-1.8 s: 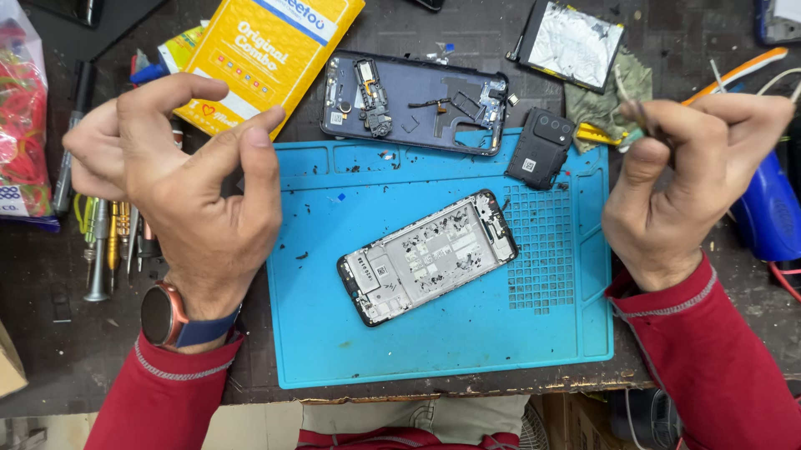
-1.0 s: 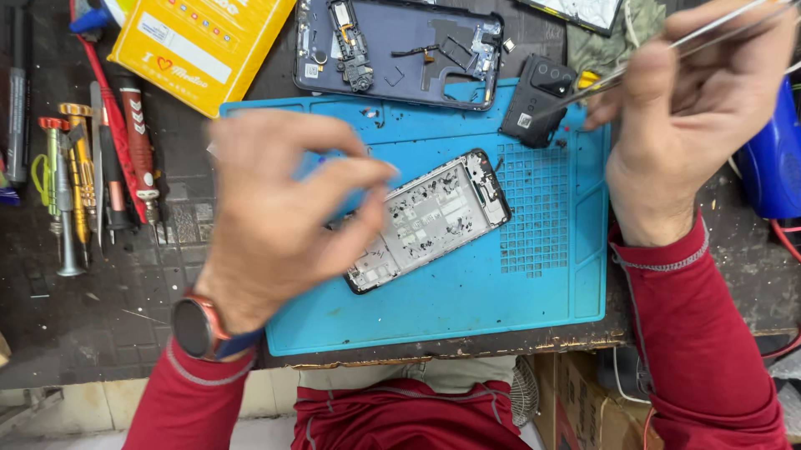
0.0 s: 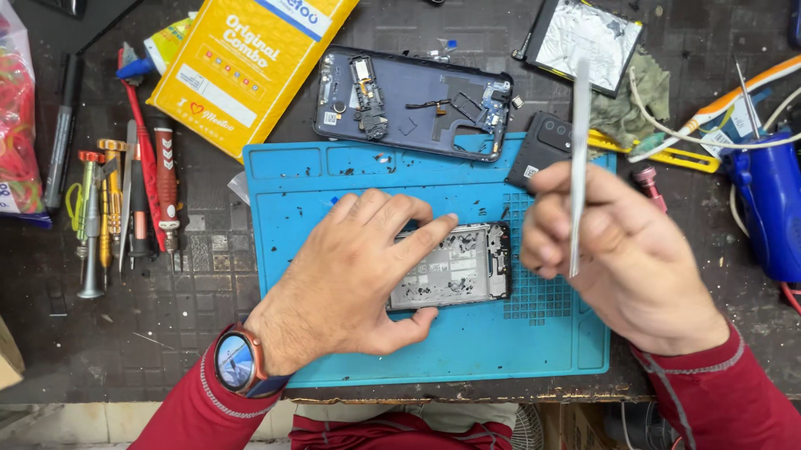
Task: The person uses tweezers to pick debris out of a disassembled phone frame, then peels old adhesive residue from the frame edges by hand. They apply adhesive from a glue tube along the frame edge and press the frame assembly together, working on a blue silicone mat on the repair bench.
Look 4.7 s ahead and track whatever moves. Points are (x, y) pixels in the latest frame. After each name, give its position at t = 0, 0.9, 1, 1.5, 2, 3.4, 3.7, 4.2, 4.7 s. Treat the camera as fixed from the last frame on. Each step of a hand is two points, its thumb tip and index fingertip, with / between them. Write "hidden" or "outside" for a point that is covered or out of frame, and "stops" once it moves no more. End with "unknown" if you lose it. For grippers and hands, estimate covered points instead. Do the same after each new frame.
silver phone frame with black edges: (432, 267) (429, 268) (430, 269) (427, 270) (429, 269) (430, 268) (431, 266) (453, 288) (456, 287)
long steel tweezers: (579, 169) (571, 220) (573, 224) (573, 243) (580, 245) (578, 221) (572, 224) (569, 232) (531, 240)
left hand: (425, 310)/(448, 222) (422, 320)/(437, 229) (422, 320)/(437, 229) (425, 321)/(440, 231) (426, 318)/(441, 227) (432, 317)/(443, 225) (448, 295)/(446, 224) (480, 256)/(484, 233) (479, 257)/(473, 245)
right hand: (602, 223)/(548, 197) (500, 244)/(511, 230) (501, 247)/(511, 233) (500, 253)/(513, 244) (497, 250)/(514, 244) (501, 244)/(511, 224) (494, 247)/(504, 225) (484, 252)/(513, 233) (526, 258)/(534, 246)

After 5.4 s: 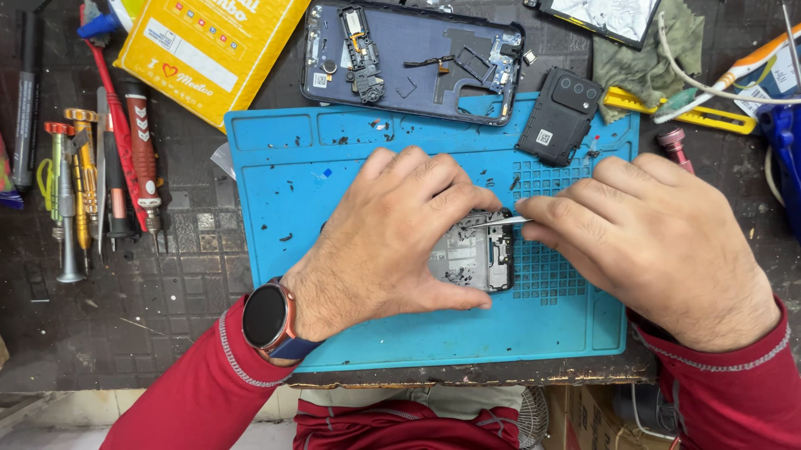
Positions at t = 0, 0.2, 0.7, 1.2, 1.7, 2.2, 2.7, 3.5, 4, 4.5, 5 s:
silver phone frame with black edges: (451, 256) (449, 256) (451, 257) (451, 256) (452, 256) (467, 261) stops
long steel tweezers: (516, 220) (514, 222) (508, 224) (516, 228) (504, 234) (545, 222) (563, 249) (666, 162) (755, 22) (756, 12) (707, 30)
left hand: (477, 304)/(492, 204) (479, 305)/(490, 205) (483, 306)/(491, 207) (483, 306)/(492, 209) (482, 307)/(490, 209) (469, 230)/(469, 218) (409, 215)/(383, 217) (360, 150)/(336, 127) (469, 303)/(491, 223) (459, 301)/(492, 216) (446, 311)/(489, 217)
right hand: (536, 239)/(539, 209) (534, 233)/(544, 214) (534, 243)/(531, 213) (528, 250)/(544, 224) (531, 249)/(525, 221) (542, 234)/(560, 211) (564, 246)/(595, 233) (644, 164)/(684, 141) (746, 112)/(775, 67) (733, 116)/(758, 72) (723, 118)/(725, 86)

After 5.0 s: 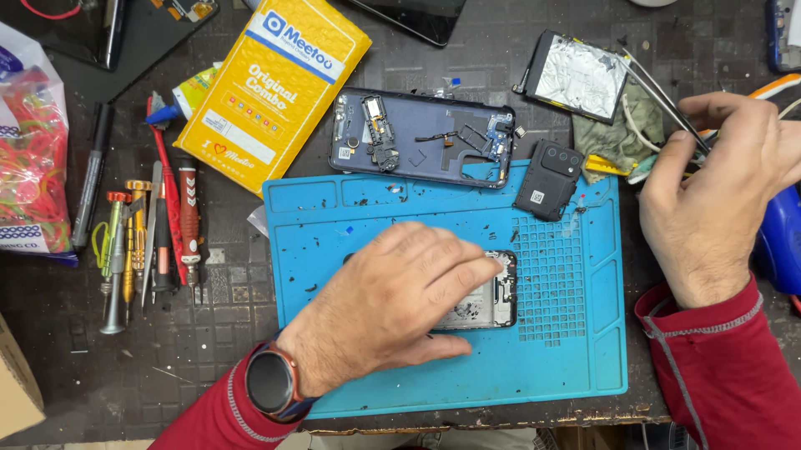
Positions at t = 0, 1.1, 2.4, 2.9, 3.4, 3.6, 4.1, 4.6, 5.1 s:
silver phone frame with black edges: (473, 304) (473, 304) (515, 285) (517, 294) (535, 286) (538, 284) (533, 286) (524, 295) (528, 285)
left hand: (456, 354)/(493, 265) (421, 269)/(397, 235) (450, 305)/(457, 278) (466, 303)/(447, 255) (446, 278)/(430, 251) (453, 288)/(434, 264) (451, 281)/(429, 278) (433, 284)/(420, 291) (444, 282)/(413, 261)
right hand: (694, 171)/(692, 144) (602, 186)/(636, 150) (531, 301)/(579, 290) (553, 310)/(595, 310) (554, 285)/(620, 300) (563, 292)/(625, 298) (549, 315)/(613, 312) (543, 327)/(604, 326) (530, 301)/(602, 309)

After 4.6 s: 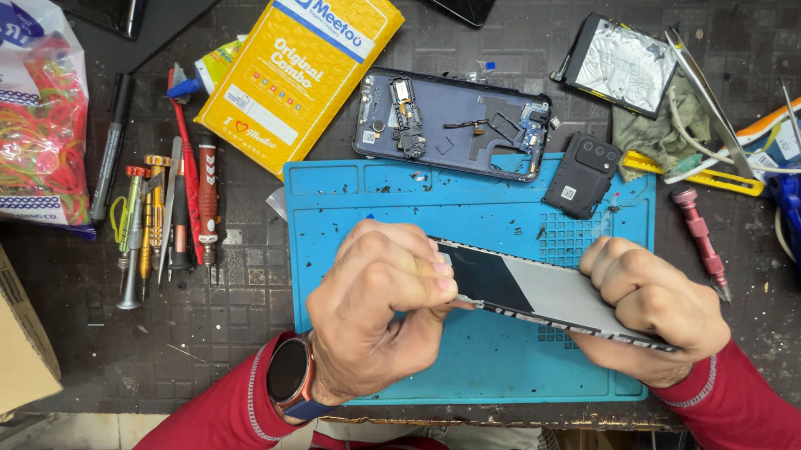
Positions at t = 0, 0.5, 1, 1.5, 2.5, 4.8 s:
silver phone frame with black edges: (546, 294) (553, 286) (534, 283) (476, 287) (470, 258) (470, 258)
left hand: (453, 277)/(440, 285) (464, 276)/(436, 253) (455, 276)/(428, 259) (399, 283)/(376, 278) (360, 296)/(352, 260) outside
right hand: (562, 327)/(627, 331) (550, 300)/(627, 314) (593, 275)/(634, 242) (526, 258)/(543, 245) (539, 349)/(545, 346) (540, 337)/(546, 330)

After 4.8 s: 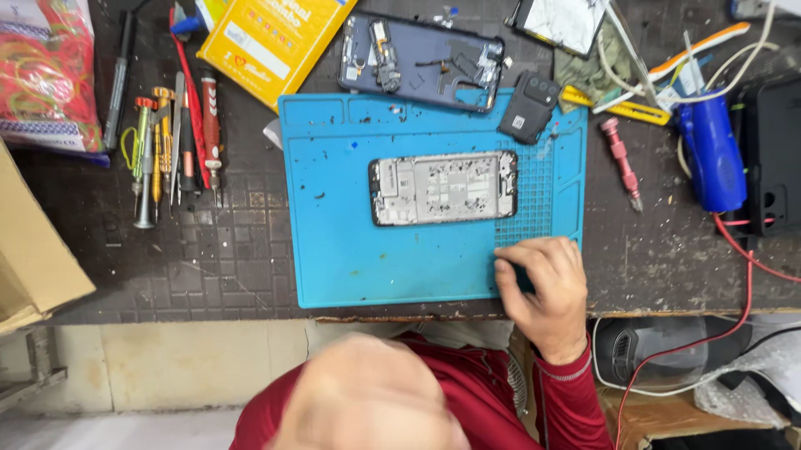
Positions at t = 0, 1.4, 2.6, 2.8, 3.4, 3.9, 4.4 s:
silver phone frame with black edges: (443, 189) (443, 189) (451, 219) (455, 237) (463, 238) (448, 214) (447, 216)
left hand: outside (329, 236)/(303, 219) (335, 248)/(267, 219) (396, 265)/(329, 210) (424, 224)/(455, 180) (440, 219)/(443, 155) (438, 220)/(435, 181)
right hand: (501, 260)/(505, 252) (501, 256)/(511, 241) (501, 234)/(511, 191) (512, 244)/(524, 228) (519, 316)/(513, 254) (523, 291)/(529, 258) (514, 281)/(532, 254)

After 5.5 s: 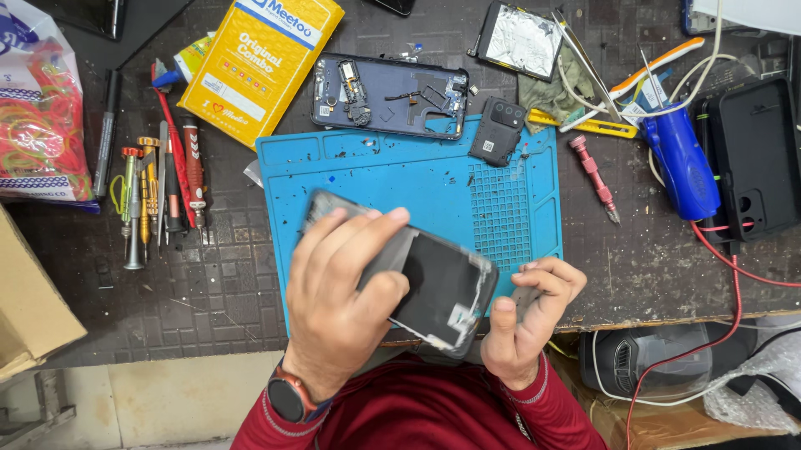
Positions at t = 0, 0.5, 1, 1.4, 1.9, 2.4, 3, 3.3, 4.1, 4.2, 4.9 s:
silver phone frame with black edges: (403, 273) (398, 241) (437, 243) (470, 291) (440, 296) (454, 287) (419, 231) stops
left hand: (398, 275)/(388, 283) (391, 248)/(395, 232) (411, 265)/(401, 233) (445, 308)/(460, 281) (438, 342)/(418, 340) (422, 286)/(400, 260) (424, 285)/(405, 201) stops
right hand: (503, 297)/(522, 275) (495, 292)/(518, 273) (493, 291)/(516, 275) (491, 307)/(535, 260) (484, 324)/(522, 310) (515, 318)/(520, 297) (491, 275)/(519, 240) (487, 279)/(509, 248) (464, 224)/(464, 196) (447, 187)/(447, 159) (425, 102)/(430, 94)

